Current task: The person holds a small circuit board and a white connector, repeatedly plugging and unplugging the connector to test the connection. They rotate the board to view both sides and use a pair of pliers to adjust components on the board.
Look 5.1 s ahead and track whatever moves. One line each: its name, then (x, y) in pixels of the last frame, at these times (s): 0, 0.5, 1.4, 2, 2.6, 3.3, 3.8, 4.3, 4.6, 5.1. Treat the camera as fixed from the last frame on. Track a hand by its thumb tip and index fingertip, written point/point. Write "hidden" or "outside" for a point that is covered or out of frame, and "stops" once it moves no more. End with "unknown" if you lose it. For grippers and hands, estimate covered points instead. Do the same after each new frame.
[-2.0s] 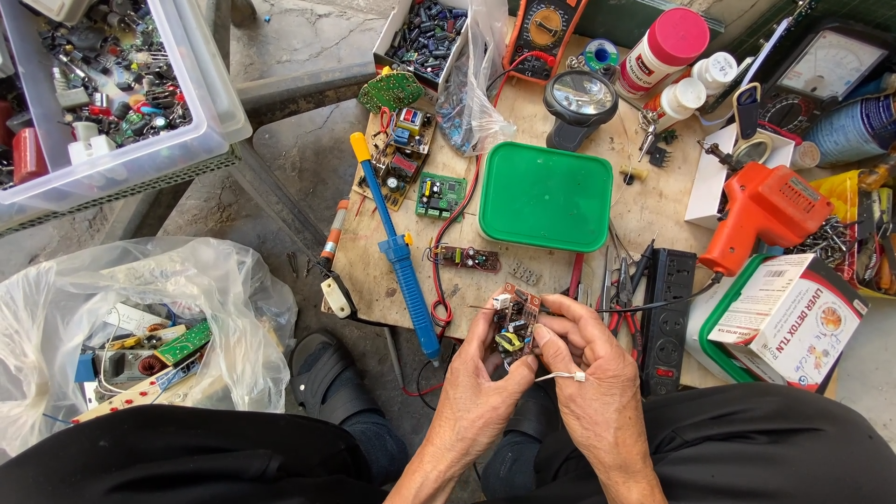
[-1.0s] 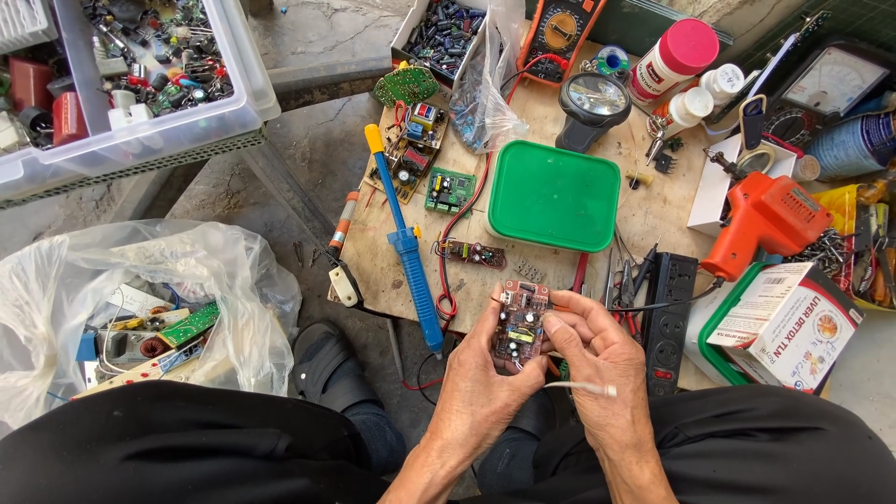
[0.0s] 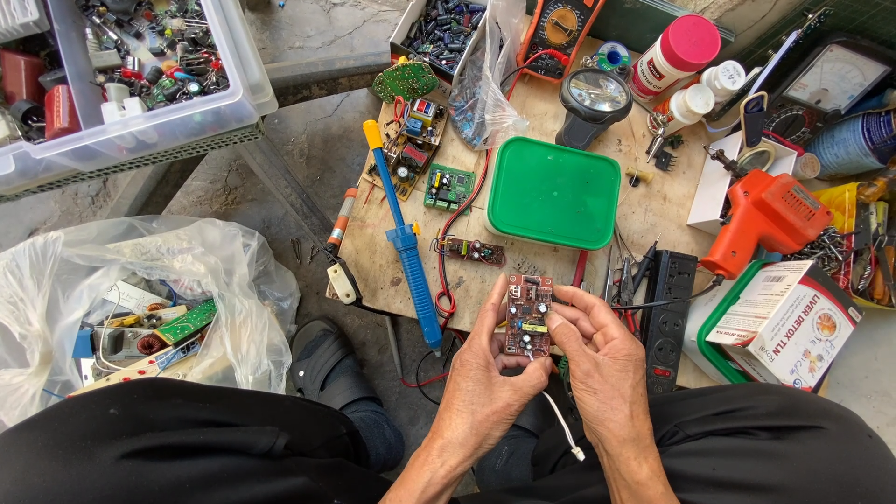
small circuit board with white lead: (528, 315) (539, 311) (544, 308) (552, 304) (550, 306) (546, 307) (544, 308) (541, 310) (537, 313) (532, 312)
small white connector: (515, 291) (526, 286) (535, 280) (543, 275) (540, 278) (533, 279) (531, 281) (529, 283) (517, 288) (510, 292)
left hand: (547, 361)/(509, 273) (548, 364)/(519, 277) (541, 352)/(516, 292) (523, 330)/(531, 334) (523, 331)/(530, 339) (518, 328)/(523, 321) (517, 328)/(521, 318) (515, 322)/(522, 320) (516, 321)/(520, 327) (516, 325)/(516, 325)
right hand: (550, 318)/(552, 289) (561, 314)/(564, 284) (569, 311)/(571, 285) (575, 308)/(581, 283) (572, 308)/(577, 284) (566, 309)/(569, 282) (565, 309)/(566, 284) (564, 310)/(565, 284) (558, 312)/(562, 286) (564, 306)/(556, 287)

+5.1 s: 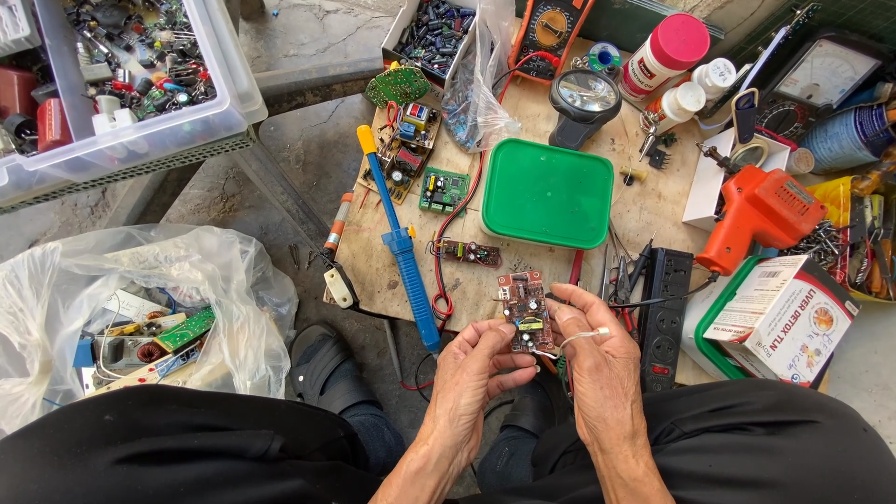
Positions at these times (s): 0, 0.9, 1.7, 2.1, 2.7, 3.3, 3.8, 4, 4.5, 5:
small circuit board with white lead: (526, 312) (520, 313) (519, 306) (514, 331) (511, 338) (512, 338) (515, 338) (517, 336) (522, 333) (527, 327)
left hand: (510, 326)/(511, 326) (502, 316)/(498, 309) (493, 313)/(501, 298) (489, 307)/(498, 316) (483, 303)/(493, 331) (479, 306)/(494, 328) (480, 309)/(501, 329) (489, 311)/(503, 337) (492, 316)/(513, 323) (496, 323)/(515, 304)
right hand: (558, 305)/(550, 287) (548, 315)/(538, 294) (546, 312)/(526, 308) (540, 312)/(527, 330) (532, 314)/(536, 351) (535, 311)/(541, 351) (539, 310)/(533, 336) (542, 310)/(537, 339) (548, 307)/(548, 347) (551, 305)/(549, 336)

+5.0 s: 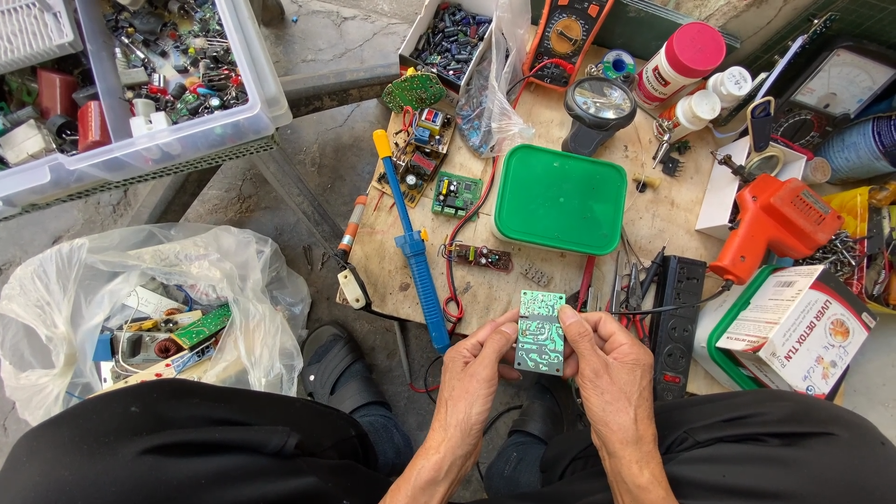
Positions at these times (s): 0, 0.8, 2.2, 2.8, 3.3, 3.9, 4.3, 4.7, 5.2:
left hand: (509, 327)/(528, 309) (519, 335)/(527, 299) (522, 329)/(523, 312) (523, 329)/(524, 313) (519, 327)/(521, 311) (516, 328)/(514, 307) (511, 325)/(512, 302) stops
right hand: (564, 311)/(562, 341) (562, 310)/(556, 341) (566, 316)/(559, 306) (563, 317)/(559, 310) (559, 320)/(557, 312) stops

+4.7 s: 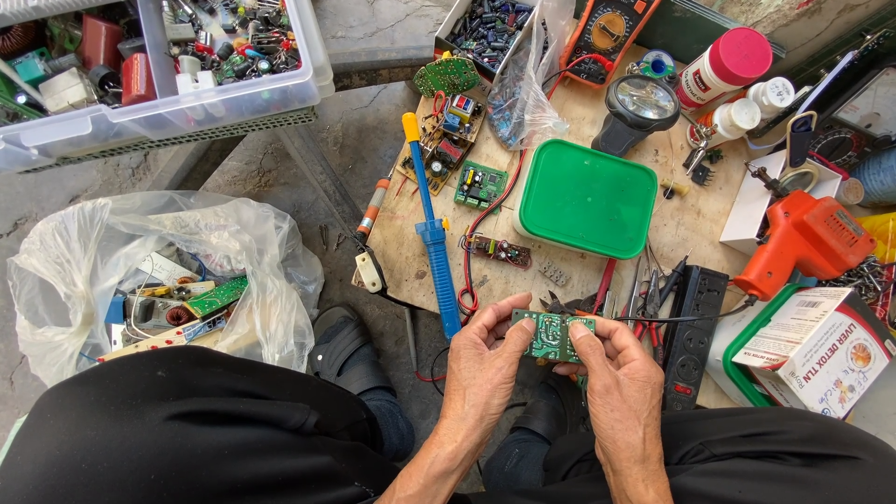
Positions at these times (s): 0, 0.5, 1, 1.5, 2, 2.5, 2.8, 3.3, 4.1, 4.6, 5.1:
small circuit board with white lead: (553, 337) (554, 337) (552, 336) (551, 334) (555, 319) (556, 316) (545, 309) (557, 314) (578, 333) (578, 344) (578, 344)
small white connector: hidden hidden hidden hidden (530, 298) (531, 310) (526, 294) (544, 314) (579, 354) stops
left hand: (529, 322)/(531, 296) (520, 320)/(533, 295) (521, 319)/(530, 294) (517, 317)/(516, 294) (517, 303)/(524, 290) (515, 310)/(530, 300) (536, 314)/(513, 281) (558, 333)/(535, 278) (583, 365)/(582, 299) (586, 379)/(588, 322) (584, 381)/(583, 323)
right hand: (579, 328)/(574, 323) (580, 327)/(575, 320) (578, 328)/(574, 320) (576, 327)/(573, 317) (570, 329)/(569, 310) (568, 331)/(565, 316) (557, 334)/(559, 323) (588, 338)/(586, 302) (590, 368)/(586, 353) (598, 373)/(588, 364) (598, 366)/(584, 356)

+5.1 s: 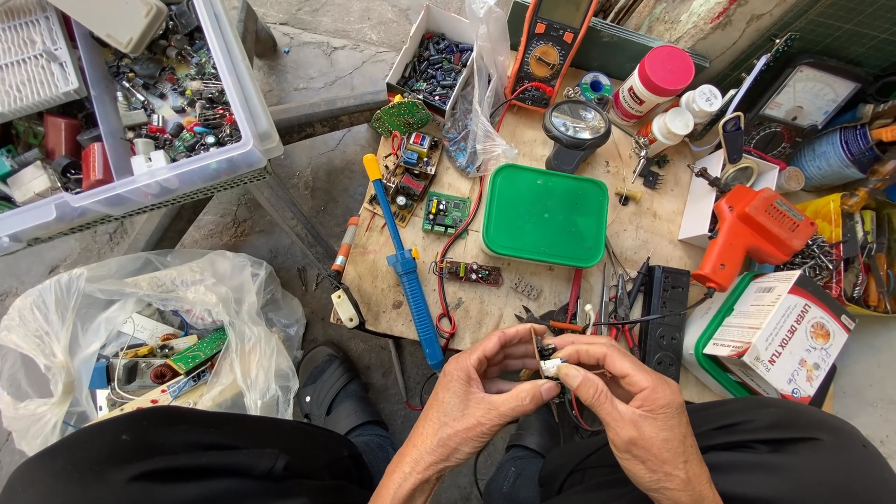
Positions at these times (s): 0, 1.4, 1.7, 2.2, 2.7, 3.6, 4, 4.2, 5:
small circuit board with white lead: (545, 356) (550, 363) (550, 364) (565, 372) (563, 374) (522, 346) (537, 365) (543, 371) (524, 359)
small white connector: (550, 368) (548, 369) (550, 366) (567, 396) (566, 397) (602, 388) (619, 375) (628, 372) (653, 355)
left hand: (551, 391)/(547, 335) (550, 386)/(543, 333) (549, 383)/(542, 329) (558, 398)/(567, 340) (556, 402)/(567, 346) (521, 374)/(513, 313) (528, 365)/(525, 305) (529, 363)/(539, 312) (499, 340)/(537, 326)
right hand: (566, 375)/(553, 366) (575, 357)/(549, 348) (572, 367)/(548, 348) (577, 409)/(574, 383) (573, 409)/(572, 392) (611, 406)/(598, 385) (629, 394)/(617, 378) (639, 391)/(625, 372) (668, 369)/(638, 356)

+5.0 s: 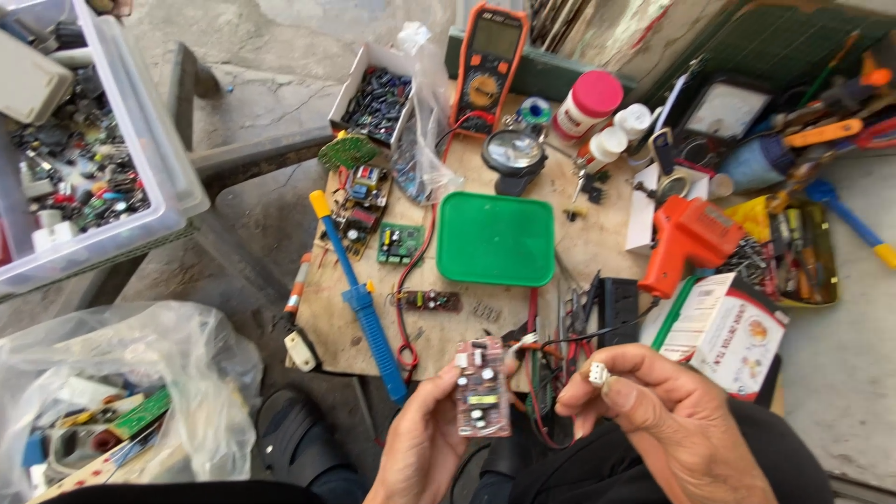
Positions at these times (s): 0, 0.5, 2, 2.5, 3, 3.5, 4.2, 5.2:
small circuit board with white lead: (482, 386) (492, 372) (479, 375) (479, 373) (482, 366) (486, 363) (488, 367) (474, 376)
small white connector: (598, 374) (610, 367) (545, 352) (545, 352) (541, 355) (512, 387) (519, 372) (531, 359)
left hand: (455, 371)/(494, 351) (470, 372)/(483, 332) (490, 395)/(474, 357) (490, 393)/(478, 356) (490, 394)/(488, 347) (479, 388)/(478, 339) (483, 387)/(482, 339) (487, 389)/(460, 341)
right hand: (612, 387)/(585, 376) (617, 378)/(593, 364) (551, 363)/(545, 356) (551, 364)/(547, 356) (545, 367)/(542, 358) (513, 401)/(508, 388) (524, 385)/(517, 373) (536, 371)/(528, 363)

